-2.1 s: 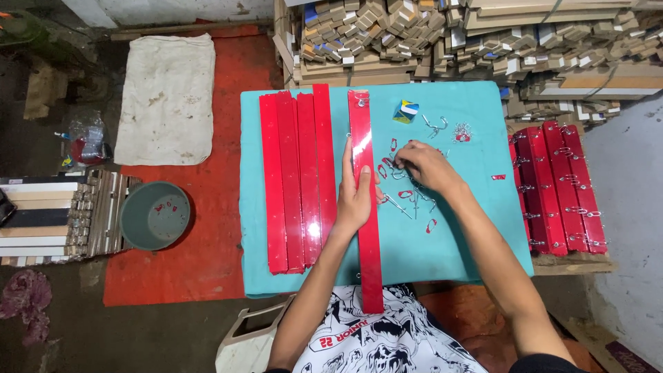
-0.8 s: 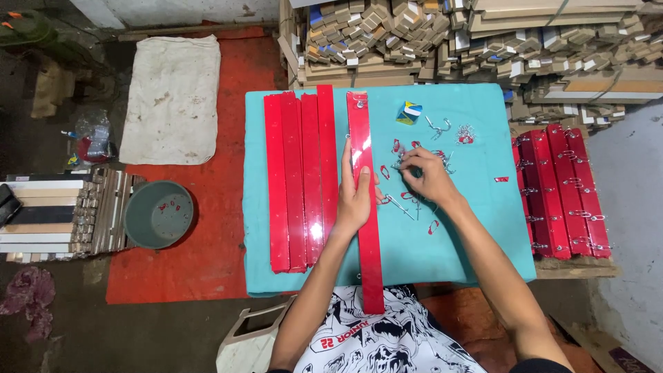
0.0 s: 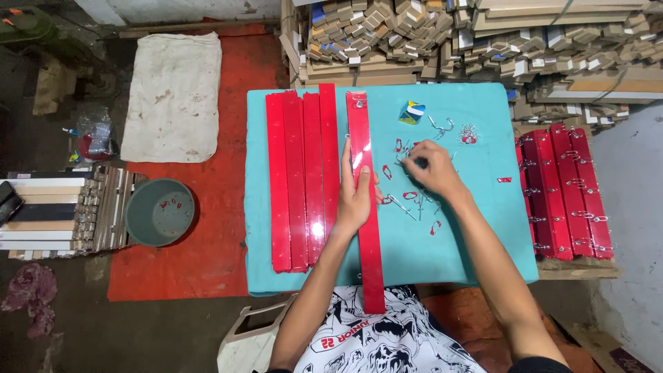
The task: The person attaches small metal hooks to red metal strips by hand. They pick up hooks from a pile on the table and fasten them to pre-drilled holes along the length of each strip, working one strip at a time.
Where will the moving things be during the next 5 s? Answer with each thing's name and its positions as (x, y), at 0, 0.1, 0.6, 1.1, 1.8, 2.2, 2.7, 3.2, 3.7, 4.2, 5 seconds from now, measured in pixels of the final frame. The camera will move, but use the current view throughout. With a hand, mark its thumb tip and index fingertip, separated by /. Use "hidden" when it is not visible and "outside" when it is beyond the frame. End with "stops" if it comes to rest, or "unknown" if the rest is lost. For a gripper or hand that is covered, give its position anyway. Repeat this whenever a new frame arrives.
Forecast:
right hand: (406, 162)/(409, 162) (412, 150)/(411, 146) (401, 151)/(400, 149) (414, 143)/(412, 134) (411, 150)/(410, 128) (409, 155)/(412, 134) (410, 159)/(411, 144) (408, 163)/(409, 145) (408, 162)/(407, 146) stops

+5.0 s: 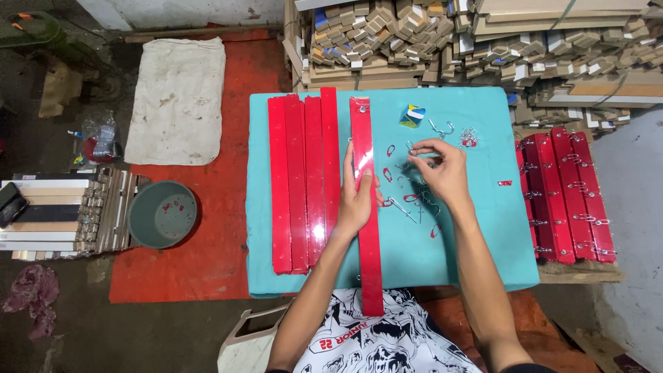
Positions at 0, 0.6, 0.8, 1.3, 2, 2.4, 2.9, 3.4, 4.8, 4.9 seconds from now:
small metal hook: (411, 148) (386, 146) (389, 146) (388, 145) (383, 146) (383, 153) (379, 155) (378, 157) (361, 144) (362, 138)
left hand: (370, 169)/(358, 146) (377, 172)/(363, 145) (380, 174)/(367, 146) (379, 173)/(365, 145) (377, 175)/(362, 147) (378, 178)/(362, 150) (380, 179)/(364, 149) (380, 181)/(365, 151) (378, 217)/(356, 185) (379, 214)/(355, 180)
right hand: (410, 159)/(412, 146) (389, 150)/(398, 135) (390, 150)/(398, 135) (388, 150)/(396, 135) (381, 151)/(388, 141) (379, 156)/(384, 150) (377, 158)/(378, 155) (378, 159)/(385, 151) (407, 173)/(400, 164) (395, 182)/(391, 171)

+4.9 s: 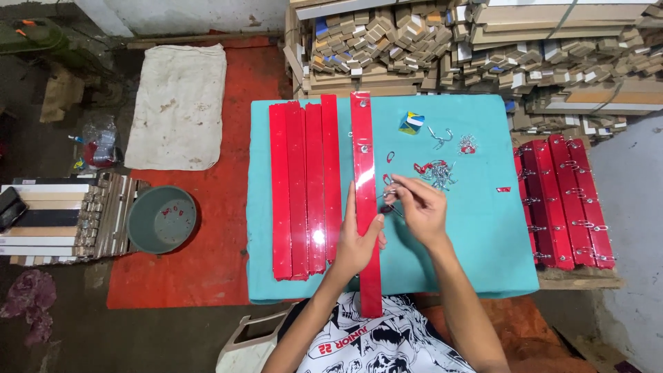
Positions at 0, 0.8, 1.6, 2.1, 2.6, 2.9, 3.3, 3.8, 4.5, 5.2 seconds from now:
red strip with hooks: (366, 204) (367, 196) (366, 192) (374, 180) (384, 140) (389, 142) (378, 134) (371, 130) (376, 128) (381, 122)
small metal hook: (363, 144) (365, 132) (365, 127) (373, 116) (391, 79) (394, 82) (376, 73) (369, 70) (376, 69) (381, 62)
small metal hook: (391, 190) (378, 183) (368, 178) (374, 170) (383, 133) (388, 132) (376, 123) (369, 119) (374, 119) (379, 113)
left hand: (379, 220)/(356, 186) (382, 213)/(355, 177) (380, 205)/(351, 167) (393, 201)/(364, 161) (396, 211)/(373, 179) (402, 208)/(377, 177) (394, 194)/(368, 166) (388, 190)/(362, 161) (392, 188)/(365, 159) (397, 187)/(370, 157)
right hand: (395, 188)/(391, 177) (381, 184)/(377, 179) (363, 185)/(369, 163) (375, 167)/(383, 140) (390, 128)/(393, 111) (423, 144)/(422, 132) (434, 191)/(427, 185) (434, 193)/(427, 192) (415, 171)/(408, 169) (410, 176)/(407, 165)

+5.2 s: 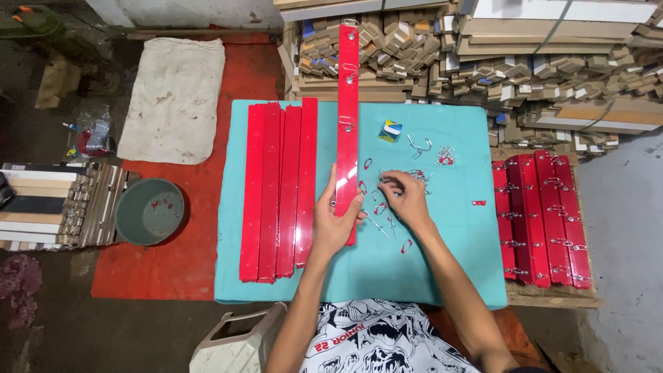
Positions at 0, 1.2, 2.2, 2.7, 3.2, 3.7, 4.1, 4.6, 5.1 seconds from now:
red strip with hooks: (348, 132) (358, 129) (366, 139) (359, 136) (361, 140) (367, 146) (365, 149) (364, 138) (370, 138)
small metal hook: (349, 72) (360, 67) (367, 77) (360, 73) (361, 80) (368, 86) (364, 89) (366, 78) (373, 78)
small metal hook: (346, 122) (356, 121) (364, 129) (358, 128) (359, 130) (365, 135) (363, 138) (362, 128) (369, 128)
small metal hook: (382, 181) (371, 172) (378, 176) (374, 175) (375, 175) (379, 179) (379, 180) (375, 175) (381, 175)
left hand: (360, 198)/(337, 166) (372, 200)/(347, 167) (381, 207)/(355, 175) (377, 206)/(349, 173) (378, 207)/(351, 175) (382, 210)/(355, 177) (380, 211)/(353, 179) (378, 203)/(353, 171) (383, 203)/(358, 171)
right hand: (382, 186)/(379, 175) (374, 175)/(382, 166) (382, 178)/(386, 166) (376, 179)/(383, 166) (377, 179)/(383, 166) (381, 182)/(386, 167) (376, 184)/(380, 169) (377, 178)/(382, 166) (386, 178)/(391, 168)

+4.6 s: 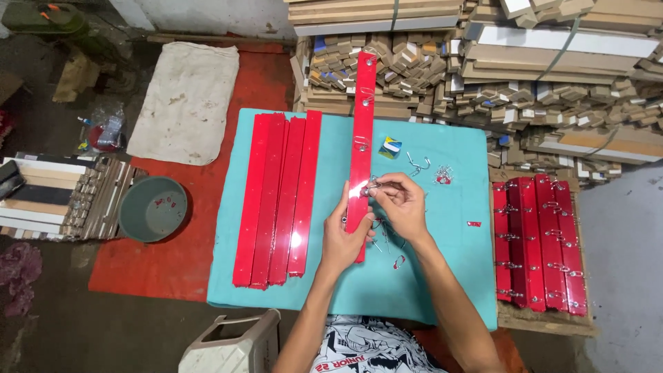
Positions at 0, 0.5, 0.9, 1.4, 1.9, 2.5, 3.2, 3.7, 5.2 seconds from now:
red strip with hooks: (362, 152) (368, 153) (374, 154) (372, 149) (368, 146) (372, 149) (371, 148) (371, 150) (367, 126)
small metal hook: (367, 95) (374, 96) (380, 97) (376, 94) (372, 90) (376, 90) (377, 90) (377, 94) (369, 72)
small metal hook: (360, 143) (367, 143) (374, 143) (371, 137) (368, 134) (372, 137) (372, 137) (371, 139) (365, 116)
small metal hook: (371, 189) (377, 189) (381, 189) (380, 186) (378, 184) (379, 185) (375, 190) (373, 191) (366, 169)
left hand: (372, 216)/(350, 184) (376, 217)/(354, 184) (383, 217)/(361, 184) (381, 209)/(360, 177) (377, 207)/(356, 174) (382, 210)/(360, 178) (378, 213)/(358, 176) (378, 216)/(357, 175) (380, 239)/(366, 189)
right hand: (373, 191)/(378, 180) (381, 192)/(387, 182) (383, 192)/(389, 183) (377, 187)/(381, 186) (378, 185)/(383, 185) (376, 187)/(380, 182) (371, 192)/(372, 186) (369, 193)/(370, 189) (393, 165)/(389, 154)

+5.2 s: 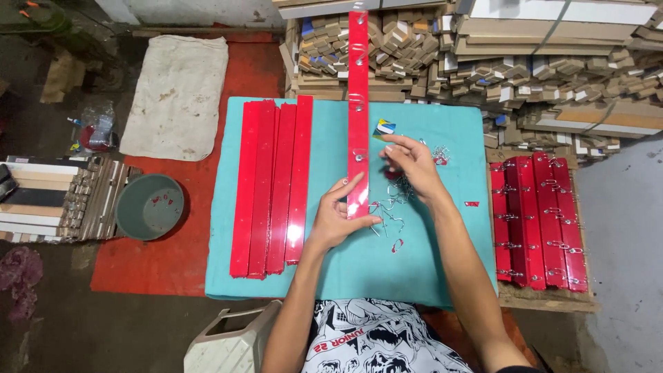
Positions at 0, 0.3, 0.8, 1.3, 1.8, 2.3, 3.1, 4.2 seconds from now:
red strip with hooks: (358, 110) (350, 108) (337, 100) (338, 92) (334, 92) (329, 92) (329, 92) (340, 155)
small metal hook: (358, 53) (349, 50) (334, 40) (336, 30) (333, 31) (327, 32) (328, 30) (353, 95)
small metal hook: (356, 99) (348, 97) (336, 88) (337, 80) (332, 80) (327, 81) (328, 79) (341, 143)
small metal hook: (359, 154) (351, 151) (341, 143) (341, 135) (339, 135) (334, 135) (333, 134) (331, 197)
small metal hook: hidden hidden (388, 175) (359, 180) (346, 178) (343, 179) (325, 183) (314, 248)
left hand: (376, 225)/(361, 175) (371, 220)/(354, 170) (362, 215)/(342, 162) (362, 208)/(345, 153) (356, 207)/(339, 154) (351, 208)/(334, 154) (347, 202)/(332, 150) (328, 278)/(299, 192)
right hand: (387, 149)/(383, 138) (394, 192)/(391, 182) (392, 178)/(387, 171) (364, 174)/(356, 172) (353, 173)/(342, 174) (353, 172)/(341, 173) (339, 186)/(323, 184) (383, 103)/(364, 103)

